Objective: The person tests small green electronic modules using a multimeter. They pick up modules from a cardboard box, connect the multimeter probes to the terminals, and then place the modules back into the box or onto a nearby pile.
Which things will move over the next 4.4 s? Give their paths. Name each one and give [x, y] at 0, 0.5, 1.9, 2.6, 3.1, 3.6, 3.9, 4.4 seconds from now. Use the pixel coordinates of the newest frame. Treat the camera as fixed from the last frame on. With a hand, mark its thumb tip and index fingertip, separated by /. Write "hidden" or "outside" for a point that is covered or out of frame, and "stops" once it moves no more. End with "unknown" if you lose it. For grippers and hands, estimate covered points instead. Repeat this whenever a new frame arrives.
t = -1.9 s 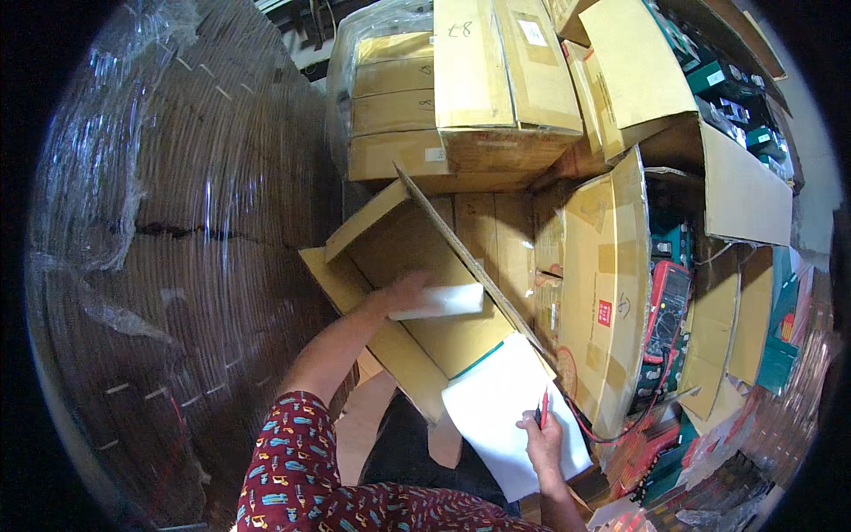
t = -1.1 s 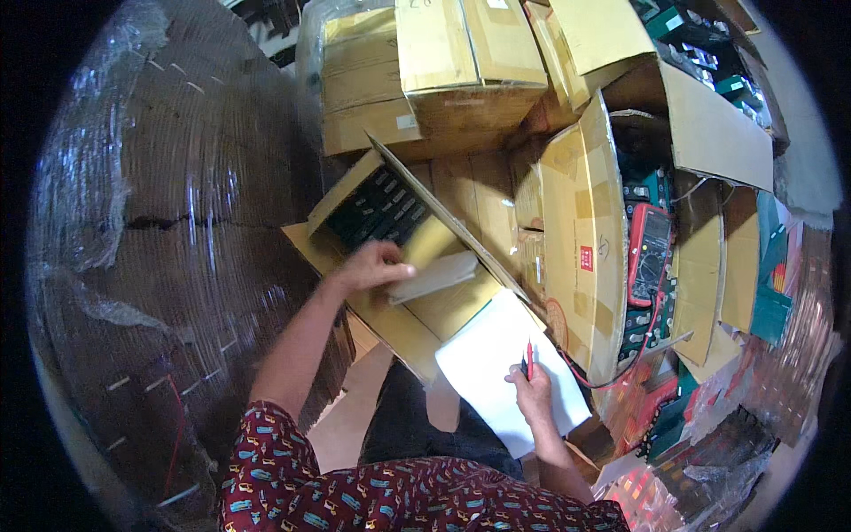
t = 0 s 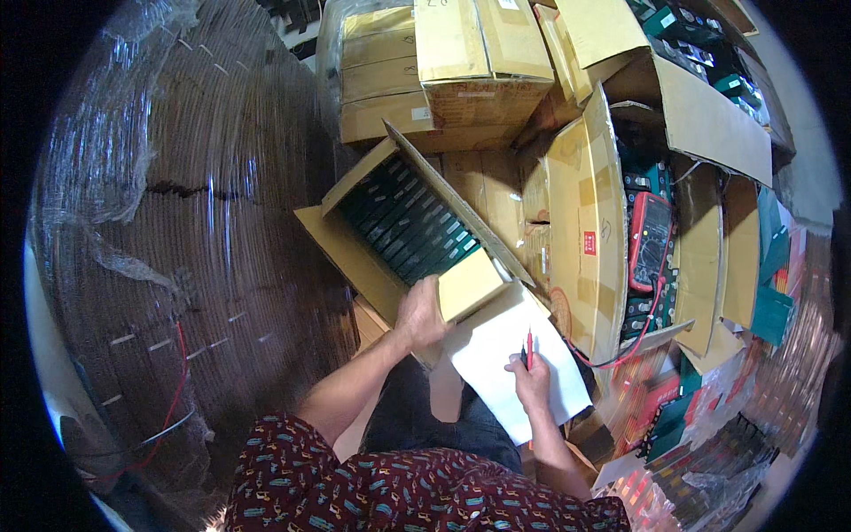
cardboard liner sheet: [465, 285] [282, 77] [306, 58] stops
small folded white foam piece: hidden [346, 116] [334, 28] stops
large white foam sheet: [516, 362] [516, 361] [505, 348] [460, 356] [453, 366] [442, 367] [431, 364] [405, 353]
left hand: [449, 319]/[435, 277] [265, 156]/[317, 130] [493, 359]/[473, 297] [472, 300]/[471, 292] [462, 305]/[462, 293] [491, 313]/[477, 284] [471, 300]/[466, 290] [461, 297]/[454, 289]
right hand: [513, 358]/[513, 360] [521, 349]/[521, 351] [514, 321]/[533, 311] [474, 325]/[471, 316] [479, 350]/[489, 342] [491, 306]/[524, 298] [484, 310]/[519, 293] [477, 308]/[509, 288]

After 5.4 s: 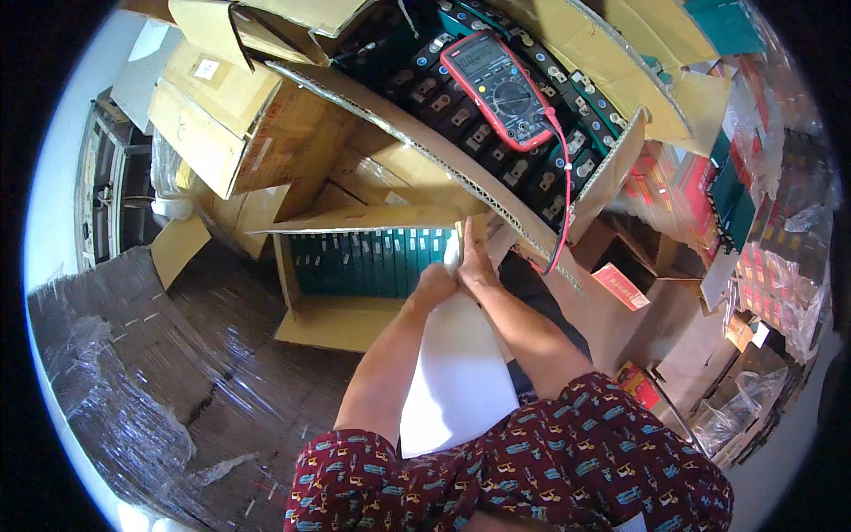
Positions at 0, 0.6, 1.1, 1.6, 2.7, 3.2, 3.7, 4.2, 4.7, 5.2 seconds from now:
large white foam sheet: [455, 372] [426, 387] [377, 388] [367, 397] [462, 350] [462, 347] [456, 356] [379, 436] stops
green battery module: hidden hidden [375, 273] [360, 296] [439, 261] [441, 265] [402, 309] [366, 279] [359, 268] [357, 270]
green battery module: hidden hidden [375, 254] [354, 276] [411, 252] [411, 259] [362, 304] [336, 279] [340, 260] [333, 255]
left hand: [459, 280]/[448, 279] [437, 313]/[436, 304] [378, 388]/[379, 363] [366, 402]/[366, 377] [450, 274]/[408, 253] [453, 279]/[419, 268] [412, 322]/[381, 308] [374, 293]/[338, 271] [364, 281]/[329, 253] [362, 280]/[341, 264]
right hand: [462, 261]/[472, 215] [456, 259]/[468, 218] [459, 262]/[470, 217] [439, 265]/[468, 242] [483, 269]/[479, 273] [484, 267]/[480, 268] [475, 261]/[453, 238] [373, 262]/[359, 239] [393, 257]/[373, 221] [493, 254]/[500, 220]

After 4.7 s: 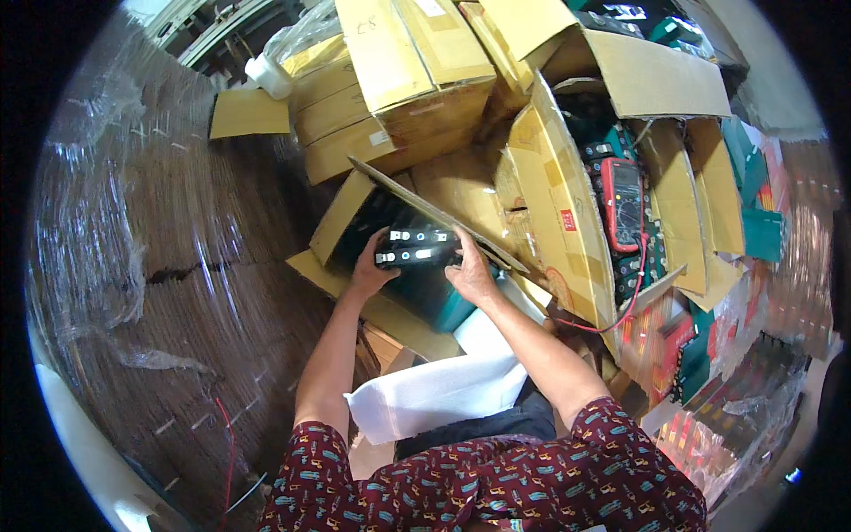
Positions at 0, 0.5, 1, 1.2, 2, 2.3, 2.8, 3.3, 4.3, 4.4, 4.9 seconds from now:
red multimeter probe: hidden hidden hidden hidden [521, 282] [426, 136] [303, 170] [430, 271] [465, 243] stops
black multimeter probe: hidden hidden hidden hidden hidden [420, 156] [287, 175] [419, 278] [383, 266] [384, 265] [392, 260]
left hand: [401, 270]/[389, 226] [401, 268]/[391, 243] [395, 262]/[384, 233] [390, 263]/[374, 235] [511, 234]/[510, 234] [408, 142]/[417, 147] [321, 194]/[347, 198] [421, 297]/[436, 299] [388, 262]/[390, 251] [389, 263]/[390, 251] [396, 263]/[391, 248]
right hand: [451, 266]/[455, 227] [526, 312]/[543, 289] [548, 319]/[558, 327] [563, 325]/[568, 328] [537, 438]/[529, 431] [570, 426]/[564, 421] [544, 368]/[537, 356] [445, 288]/[430, 268] [456, 240]/[457, 232] [461, 240]/[462, 232] [463, 242]/[464, 234]

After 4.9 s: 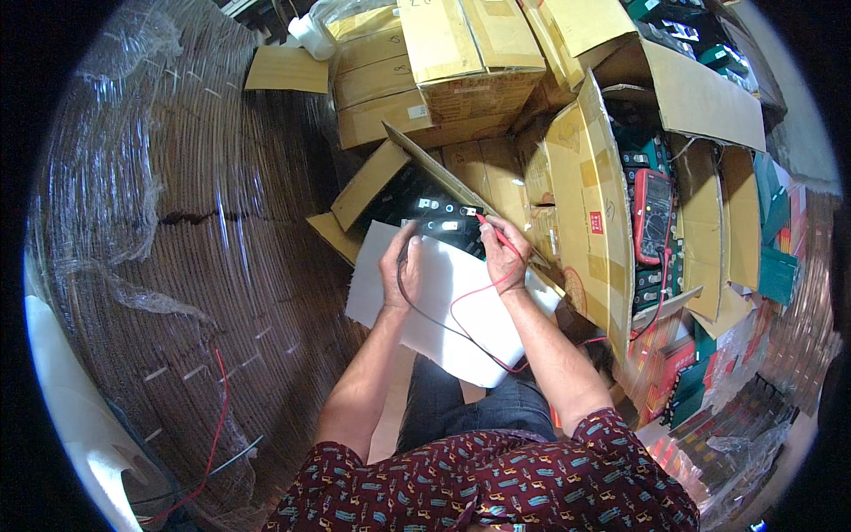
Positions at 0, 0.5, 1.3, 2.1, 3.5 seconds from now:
red multimeter probe: [493, 229] [493, 229] [489, 230] [482, 238] [467, 250]
black multimeter probe: [411, 235] [417, 232] [417, 234] [404, 234] [404, 254]
left hand: [415, 239]/[412, 223] [425, 234]/[423, 217] [422, 236]/[421, 220] [408, 233]/[411, 219] [410, 257]/[407, 239]
right hand: [485, 228]/[487, 220] [484, 229]/[486, 219] [483, 229]/[485, 218] [473, 229]/[477, 219] [464, 252]/[465, 239]

